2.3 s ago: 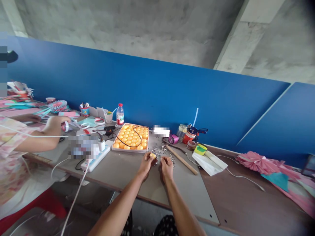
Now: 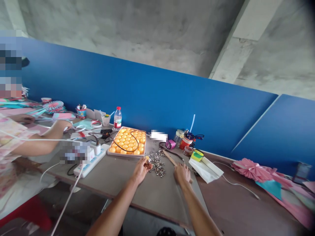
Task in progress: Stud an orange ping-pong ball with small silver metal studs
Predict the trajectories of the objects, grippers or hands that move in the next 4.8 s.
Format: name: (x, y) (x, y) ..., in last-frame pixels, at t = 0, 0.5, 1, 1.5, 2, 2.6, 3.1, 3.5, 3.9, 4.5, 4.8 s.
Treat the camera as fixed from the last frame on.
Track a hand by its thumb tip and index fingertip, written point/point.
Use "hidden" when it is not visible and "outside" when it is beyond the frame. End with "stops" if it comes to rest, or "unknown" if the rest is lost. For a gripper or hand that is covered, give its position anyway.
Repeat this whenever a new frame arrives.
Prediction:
orange ping-pong ball with silver studs: (147, 160) (146, 159) (146, 160) (143, 162) stops
wooden-handled hammer: (174, 162) (173, 159) (159, 168) (161, 169) (158, 169) (157, 169) (163, 169) (158, 169) stops
left hand: (147, 157)/(146, 160) (145, 156)/(146, 160) (142, 155)/(145, 160) (140, 156)/(141, 163) stops
right hand: (176, 167)/(177, 166) (175, 163)/(176, 167) (166, 175)/(167, 179) (166, 176)/(168, 179) (166, 177)/(168, 181) stops

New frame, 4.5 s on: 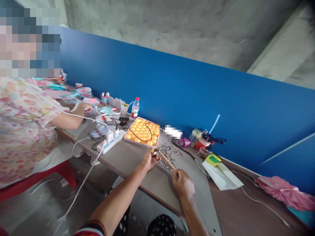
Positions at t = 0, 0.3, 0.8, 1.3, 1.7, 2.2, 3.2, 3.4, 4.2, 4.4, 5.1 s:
wooden-handled hammer: (168, 163) (168, 162) (171, 164) (168, 164) (172, 165) (168, 163) (175, 164) (177, 165) (175, 164) (172, 164) (177, 164)

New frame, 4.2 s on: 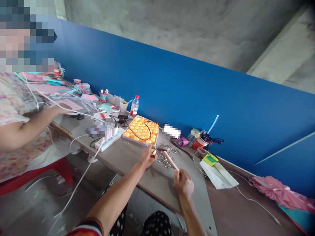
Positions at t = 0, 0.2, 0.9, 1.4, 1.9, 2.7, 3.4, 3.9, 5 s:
wooden-handled hammer: (172, 163) (169, 163) (174, 163) (166, 163) (173, 164) (172, 163) (172, 163) (168, 163) (185, 168)
right hand: (176, 171)/(176, 176) (174, 170)/(176, 177) (176, 171)/(177, 177) (174, 171)/(176, 177) (175, 171)/(176, 178) (176, 171)/(176, 176) (175, 171)/(176, 177) (174, 170)/(175, 177) (186, 172)/(188, 173)

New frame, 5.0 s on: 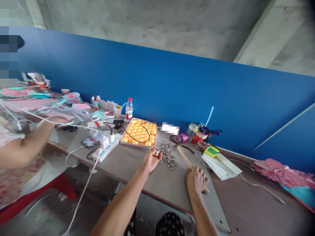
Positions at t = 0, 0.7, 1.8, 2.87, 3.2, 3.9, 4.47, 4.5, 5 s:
orange ping-pong ball with silver studs: (157, 152) (157, 153) (162, 152) (172, 148) (173, 150) (175, 152) (176, 153) (176, 153) (172, 148)
left hand: (156, 148)/(156, 148) (158, 149)/(156, 151) (162, 149)/(163, 148) (174, 150)/(172, 145) (175, 152)/(173, 146) (175, 154)/(176, 148) (176, 156)/(177, 150) (176, 156)/(177, 150) (173, 151)/(171, 144)
right hand: (190, 168)/(193, 169) (173, 162)/(176, 159) (178, 154)/(174, 152) (180, 150)/(179, 152) (179, 151)/(178, 152) (179, 151)/(178, 154) (179, 152)/(179, 155) (179, 152)/(179, 155) (173, 158)/(174, 156)

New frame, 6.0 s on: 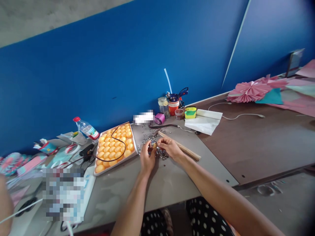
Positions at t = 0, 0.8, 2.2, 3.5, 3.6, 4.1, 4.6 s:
right hand: (157, 144)/(159, 145) (157, 147)/(160, 147) (162, 150)/(160, 151) (157, 145)/(159, 146) (157, 146)/(160, 146) (159, 143)/(161, 144) (158, 154)/(159, 153)

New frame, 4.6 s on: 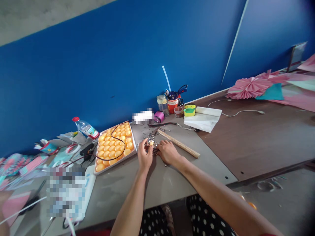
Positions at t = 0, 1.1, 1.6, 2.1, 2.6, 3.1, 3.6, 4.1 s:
right hand: (157, 153)/(158, 151) (159, 144)/(158, 146) (159, 143)/(158, 145) (159, 144)/(157, 146) (166, 137)/(168, 136) (161, 136)/(160, 138) (160, 140)/(158, 137) (160, 141)/(161, 140)

